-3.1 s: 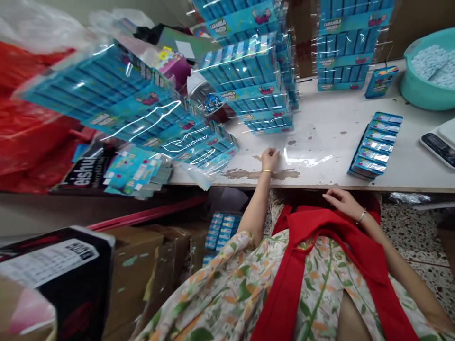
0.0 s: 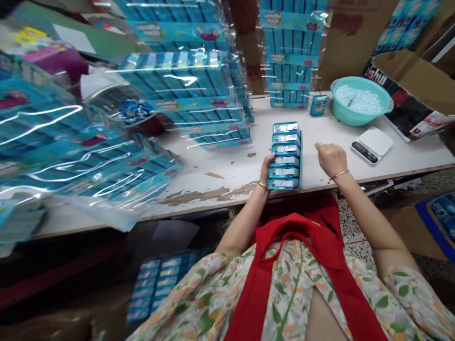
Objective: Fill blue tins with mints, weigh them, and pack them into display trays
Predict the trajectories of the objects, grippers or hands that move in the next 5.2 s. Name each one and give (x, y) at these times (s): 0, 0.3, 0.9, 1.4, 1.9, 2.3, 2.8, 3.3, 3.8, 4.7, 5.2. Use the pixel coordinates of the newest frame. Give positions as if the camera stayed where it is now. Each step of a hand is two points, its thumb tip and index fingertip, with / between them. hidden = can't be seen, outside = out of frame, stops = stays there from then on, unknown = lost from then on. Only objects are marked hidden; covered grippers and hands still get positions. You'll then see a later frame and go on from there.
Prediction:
display tray filled with blue mint boxes: (285, 156) (247, 185) (282, 196) (288, 191) (287, 181) (288, 182) (289, 181) (289, 182) (289, 183) (284, 188) (281, 186)
clear plastic bag: (323, 139) (307, 158) (301, 158) (304, 153) (303, 148) (305, 147) (305, 145) (306, 149) (308, 149) (295, 152) (291, 154)
left hand: (276, 153)/(285, 157) (234, 183)/(246, 182) (277, 192)/(282, 192) (284, 184)/(287, 185) (275, 161)/(278, 162) (287, 153)/(287, 156) (287, 151)/(285, 157) (285, 160)/(282, 164) (284, 162)/(283, 168) (270, 171)/(268, 177) (271, 169)/(270, 175)
right hand: (318, 150)/(313, 148) (293, 171)/(289, 166) (298, 168)/(294, 169) (304, 163)/(298, 164) (307, 164)/(302, 157) (312, 162)/(309, 164) (311, 162)/(310, 164) (308, 174)/(307, 178) (307, 176)/(309, 182) (299, 182)/(300, 187) (298, 184)/(299, 191)

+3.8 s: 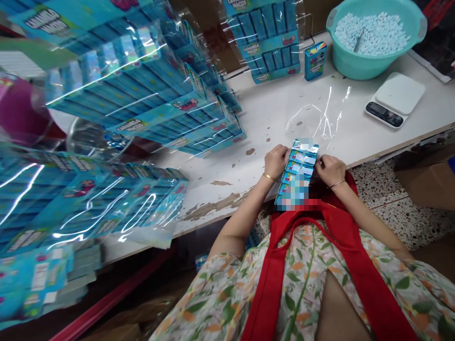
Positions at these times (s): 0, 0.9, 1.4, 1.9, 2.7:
display tray filled with blue mint boxes: (298, 174) (294, 183) (291, 182) (290, 179) (280, 195)
clear plastic bag: (312, 128) (298, 135) (293, 140) (291, 147) (279, 194)
left hand: (288, 151)/(288, 158) (275, 165)/(274, 172) (275, 164)/(275, 170) (275, 169)/(274, 171) (288, 237)/(282, 240)
right hand: (317, 160)/(321, 165) (310, 170)/(311, 174) (308, 172)/(311, 179) (306, 171)/(311, 176) unknown

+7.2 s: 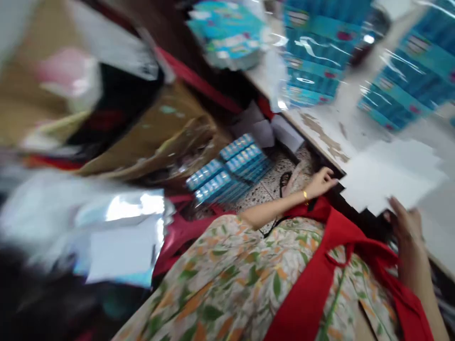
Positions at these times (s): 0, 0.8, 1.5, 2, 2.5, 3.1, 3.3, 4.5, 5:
blue and white folding cardboard tray: hidden (384, 185) (400, 180) (393, 182) (401, 170) (398, 169) (396, 169) (396, 182) (388, 207)
left hand: (339, 183)/(335, 178) (360, 186)/(355, 186) (380, 194)/(379, 196) (378, 202)/(375, 199) unknown

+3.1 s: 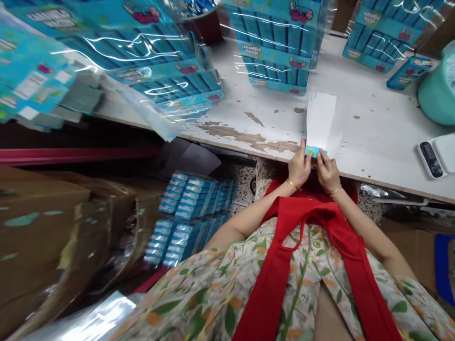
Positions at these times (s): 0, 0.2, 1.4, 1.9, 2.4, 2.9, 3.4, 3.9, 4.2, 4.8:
blue and white folding cardboard tray: (322, 125) (322, 125) (327, 138) (335, 163) (335, 165) (335, 164) (335, 155) (336, 154) (335, 155) (344, 152)
left hand: (310, 155)/(301, 135) (310, 153)/(302, 135) (335, 162)/(339, 154) (334, 147)/(335, 146) (330, 150)/(333, 147) (338, 147)/(337, 148) (330, 165)/(332, 161) (328, 167)/(329, 161) (326, 162)/(329, 158) (341, 161)/(341, 157)
right hand: (318, 166)/(314, 153) (315, 164)/(314, 153) (349, 155)/(345, 139) (354, 165)/(349, 155) (353, 161)/(352, 157) (355, 157)/(351, 155) (358, 149)/(352, 144) (346, 170)/(341, 165) (345, 169)/(344, 161) (349, 168)/(350, 151)

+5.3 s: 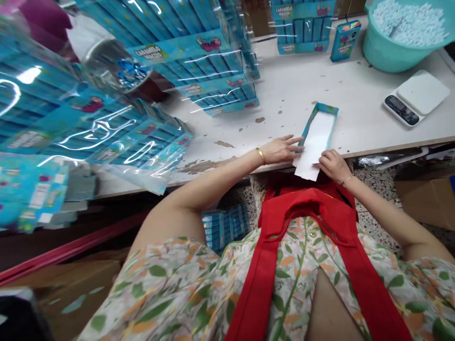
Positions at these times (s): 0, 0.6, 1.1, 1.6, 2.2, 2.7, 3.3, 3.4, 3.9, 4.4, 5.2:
blue and white folding cardboard tray: (316, 140) (314, 138) (312, 138) (313, 134) (315, 132) (312, 130) (309, 130) (310, 129) (309, 132) (305, 133) (308, 129)
left hand: (293, 159)/(300, 161) (305, 161)/(307, 163) (306, 161)/(306, 164) (307, 160)/(306, 149) (302, 152)/(298, 158) (306, 160)/(306, 153) (310, 159)/(306, 149) (309, 160)/(304, 143) (299, 125)/(296, 111) (298, 122)/(296, 111) (305, 159)/(300, 151)
right hand: (313, 163)/(316, 163) (329, 167)/(318, 160) (323, 171)/(315, 160) (321, 163)/(316, 163) (320, 166)/(314, 163) (316, 157)/(313, 157) (313, 160)/(310, 155) (313, 160)/(310, 155) (314, 159)/(310, 156) (309, 160)/(306, 159) (310, 158)/(305, 154)

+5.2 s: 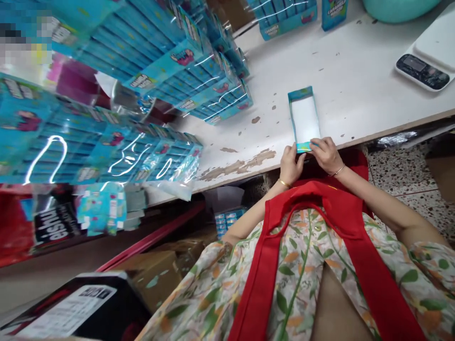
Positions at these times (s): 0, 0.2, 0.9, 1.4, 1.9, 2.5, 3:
blue and white folding cardboard tray: (304, 119) (304, 118) (304, 118) (306, 116) (299, 106) (312, 101) (341, 108)
left hand: (305, 153)/(300, 144) (304, 152)/(298, 141) (311, 152)/(313, 140) (311, 150)/(315, 147) (308, 150)/(305, 138) (319, 150)/(316, 143) (315, 117)/(315, 114)
right hand: (310, 151)/(306, 147) (310, 150)/(310, 150) (310, 148)/(311, 130) (314, 139)/(321, 117) (324, 141)/(326, 113) (324, 145)/(329, 139) (345, 131)/(345, 132)

